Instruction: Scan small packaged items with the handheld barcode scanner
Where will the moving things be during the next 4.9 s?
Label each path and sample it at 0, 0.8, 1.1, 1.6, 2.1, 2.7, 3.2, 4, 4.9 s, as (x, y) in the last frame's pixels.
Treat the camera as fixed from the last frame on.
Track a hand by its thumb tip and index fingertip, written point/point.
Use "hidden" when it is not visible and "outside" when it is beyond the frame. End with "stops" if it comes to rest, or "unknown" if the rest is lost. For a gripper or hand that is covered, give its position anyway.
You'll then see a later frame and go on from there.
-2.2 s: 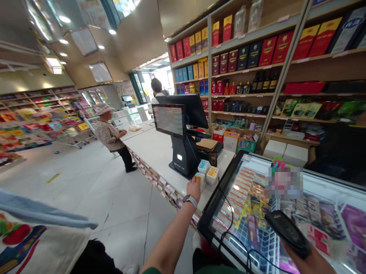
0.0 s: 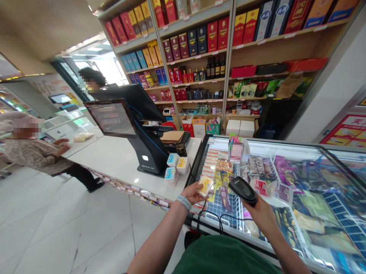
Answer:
black handheld barcode scanner: (243, 190) (239, 192) (238, 192) (239, 192) (238, 192) (237, 191) (238, 191) (239, 192) (248, 196)
small yellow-label plastic box: (205, 186) (208, 169) (208, 168) (211, 168) (212, 167) (211, 167) (211, 167) (210, 169) (233, 179)
left hand: (203, 186)/(203, 183) (207, 175)/(204, 167) (207, 174)/(204, 166) (209, 174)/(206, 166) (211, 173)/(207, 165) (210, 173)/(206, 165) (209, 173)/(206, 165) (209, 174)/(206, 169) (231, 185)/(227, 182)
right hand: (244, 199)/(245, 193) (242, 201)/(241, 194) (243, 203)/(241, 197) (242, 203)/(240, 194) (242, 203)/(240, 195) (241, 202)/(239, 194) (241, 202)/(240, 193) (242, 203)/(241, 195) (250, 206)/(250, 197)

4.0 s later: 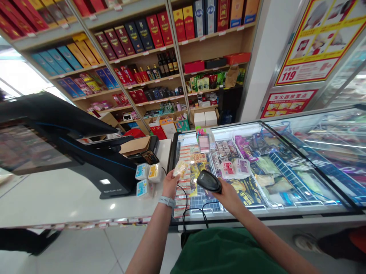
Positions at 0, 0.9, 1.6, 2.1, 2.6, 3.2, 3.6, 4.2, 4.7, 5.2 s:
black handheld barcode scanner: (209, 182) (218, 182) (232, 185) (225, 182) (216, 183) (215, 184) (210, 183) stops
small yellow-label plastic box: (180, 169) (203, 171) (217, 169) (227, 167) stops
left hand: (181, 175)/(178, 170) (203, 177)/(200, 175) unknown
right hand: (214, 191)/(212, 184) (220, 191)/(219, 183) (235, 194)/(233, 187) (227, 191)/(226, 183) (219, 191)/(218, 184) (218, 191)/(217, 183) (213, 190)/(213, 185) stops

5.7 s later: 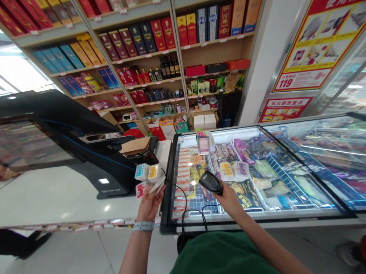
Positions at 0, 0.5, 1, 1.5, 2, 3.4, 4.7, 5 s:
black handheld barcode scanner: (211, 183) (211, 183) (211, 184) (211, 185) (211, 186) (210, 186) (205, 180) (205, 178)
small blue-label plastic box: (156, 186) (164, 183) (167, 185) (169, 184) (173, 177) (179, 170) (178, 166) (177, 164)
left hand: (157, 189)/(154, 188) (165, 188)/(159, 187) (168, 189)/(164, 184) (172, 189)/(168, 182) (173, 187)/(167, 175) (174, 177)/(173, 169) (173, 172)/(172, 165) (172, 170)/(171, 164)

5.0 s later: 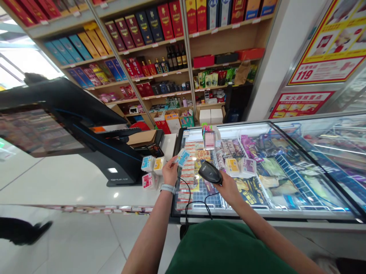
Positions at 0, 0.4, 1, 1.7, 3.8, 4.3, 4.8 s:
black handheld barcode scanner: (210, 173) (209, 173) (209, 172) (211, 172) (236, 177) (233, 177) (228, 177)
small blue-label plastic box: (182, 158) (181, 156) (181, 155) (181, 156) (231, 162) (231, 164) (232, 166)
left hand: (178, 163)/(177, 157) (177, 162)/(176, 156) (177, 161)/(176, 155) (177, 161)/(176, 155) (226, 165)/(225, 169) unknown
right hand: (216, 182)/(214, 175) (214, 181)/(213, 174) (215, 180)/(213, 174) (215, 180)/(214, 174) (236, 184)/(236, 177) (233, 184)/(234, 179) (229, 185)/(230, 179)

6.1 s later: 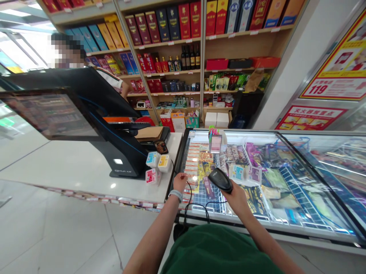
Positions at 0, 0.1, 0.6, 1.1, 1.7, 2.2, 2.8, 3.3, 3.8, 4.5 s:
small yellow-label plastic box: (164, 161) (164, 161) (164, 159) (164, 159) (164, 161) (174, 163) (188, 172) (188, 171) (190, 174) hidden
left hand: (187, 177)/(187, 176) (184, 176)/(184, 174) (169, 171)/(167, 160) (166, 170)/(167, 163) (164, 166)/(165, 160) (169, 167)/(170, 162) (185, 174)/(182, 170) (186, 173)/(182, 170) (186, 174)/(188, 173) unknown

